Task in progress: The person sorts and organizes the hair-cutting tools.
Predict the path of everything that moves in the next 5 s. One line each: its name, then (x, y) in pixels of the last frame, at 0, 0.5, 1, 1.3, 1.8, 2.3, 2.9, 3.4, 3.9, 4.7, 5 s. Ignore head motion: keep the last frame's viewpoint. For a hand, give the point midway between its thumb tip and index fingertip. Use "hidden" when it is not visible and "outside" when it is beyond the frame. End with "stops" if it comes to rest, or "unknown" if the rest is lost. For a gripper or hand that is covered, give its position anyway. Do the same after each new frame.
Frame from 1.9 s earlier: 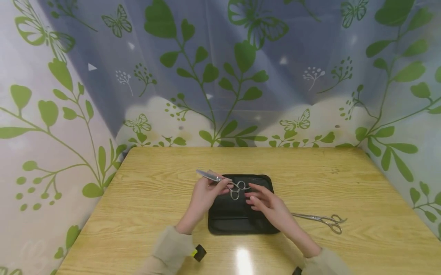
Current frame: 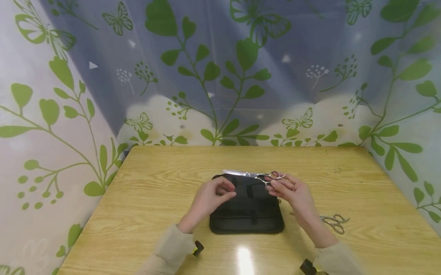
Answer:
silver thinning shears: (254, 176) (275, 180) (279, 188) (275, 191) (273, 191) (269, 191) (263, 191) (261, 192) (259, 191) (256, 190) (254, 191)
left hand: (234, 189) (221, 192) (217, 196) stops
right hand: (270, 176) (289, 174) (291, 182) (287, 185) (285, 186) (282, 189) (277, 188) (275, 189) (274, 188) (270, 185) (269, 185)

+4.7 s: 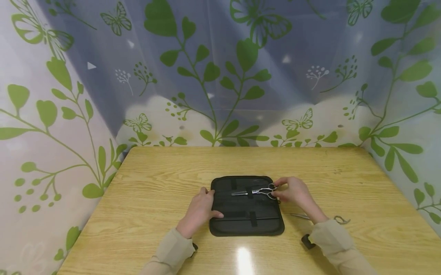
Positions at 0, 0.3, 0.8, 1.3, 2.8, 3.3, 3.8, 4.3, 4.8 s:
silver thinning shears: (256, 192) (254, 192) (251, 193) (246, 194) (241, 194) stops
right hand: (270, 186) (269, 187) (266, 188) (263, 189) (257, 189) (257, 189) (267, 185) (290, 199) (297, 215)

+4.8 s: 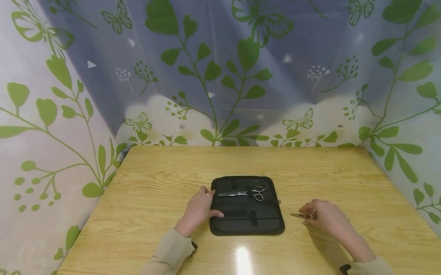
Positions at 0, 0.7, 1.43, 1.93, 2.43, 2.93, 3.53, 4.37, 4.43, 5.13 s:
silver hair-cutting scissors: (310, 217) (306, 219) (307, 201) (311, 195) (274, 193) (256, 190) (258, 188) (236, 174) (233, 172) (212, 176)
left hand: (219, 199) (219, 200) (219, 199) (224, 186) (243, 191) (246, 193) (241, 189) (217, 170) (214, 169) (196, 172)
right hand: (298, 214) (297, 216) (300, 200) (300, 179) (279, 169) (270, 171) (267, 172) (263, 173) (264, 175) (268, 195)

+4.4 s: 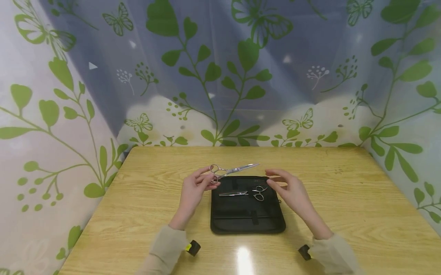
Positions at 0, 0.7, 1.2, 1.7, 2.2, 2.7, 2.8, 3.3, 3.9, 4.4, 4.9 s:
silver hair-cutting scissors: (232, 171) (212, 176) (209, 183) (211, 183) (217, 184) (222, 183) (222, 183) (227, 183) (231, 183) stops
left hand: (214, 169) (197, 172) (194, 177) (196, 179) (200, 181) (205, 181) (206, 182) (210, 183) (213, 182) stops
right hand: (264, 175) (268, 194) (268, 197) unknown

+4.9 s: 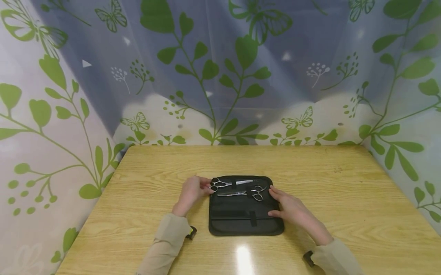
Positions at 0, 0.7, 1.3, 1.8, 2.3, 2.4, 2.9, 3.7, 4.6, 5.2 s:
silver hair-cutting scissors: (231, 183) (235, 183) (237, 183) (238, 182) (238, 182) (239, 182) (238, 173) stops
black zippered scissor case: (245, 205) (245, 205) (245, 205) (245, 205) (245, 205) (245, 205) (246, 206) (245, 199) (244, 194) (244, 192)
left hand: (213, 184) (217, 184) (218, 186) (221, 185) (221, 184) (220, 183) (211, 186) (216, 176) (213, 169) (213, 168)
right hand: (266, 198) (266, 198) (267, 198) (266, 198) (265, 198) (265, 198) (269, 183) (268, 176) (270, 169) (270, 168)

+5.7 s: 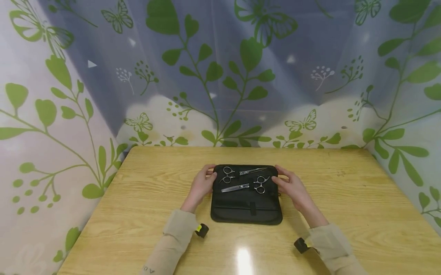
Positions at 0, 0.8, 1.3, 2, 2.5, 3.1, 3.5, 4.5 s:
black zippered scissor case: (246, 195) (246, 198) (246, 205) (247, 208) stops
left hand: (217, 167) (225, 170) (226, 184) (225, 201) (226, 211) (231, 209) (243, 202) (244, 204)
right hand: (272, 169) (273, 173) (275, 186) (274, 199) (268, 213) (272, 192) (275, 189) (278, 194)

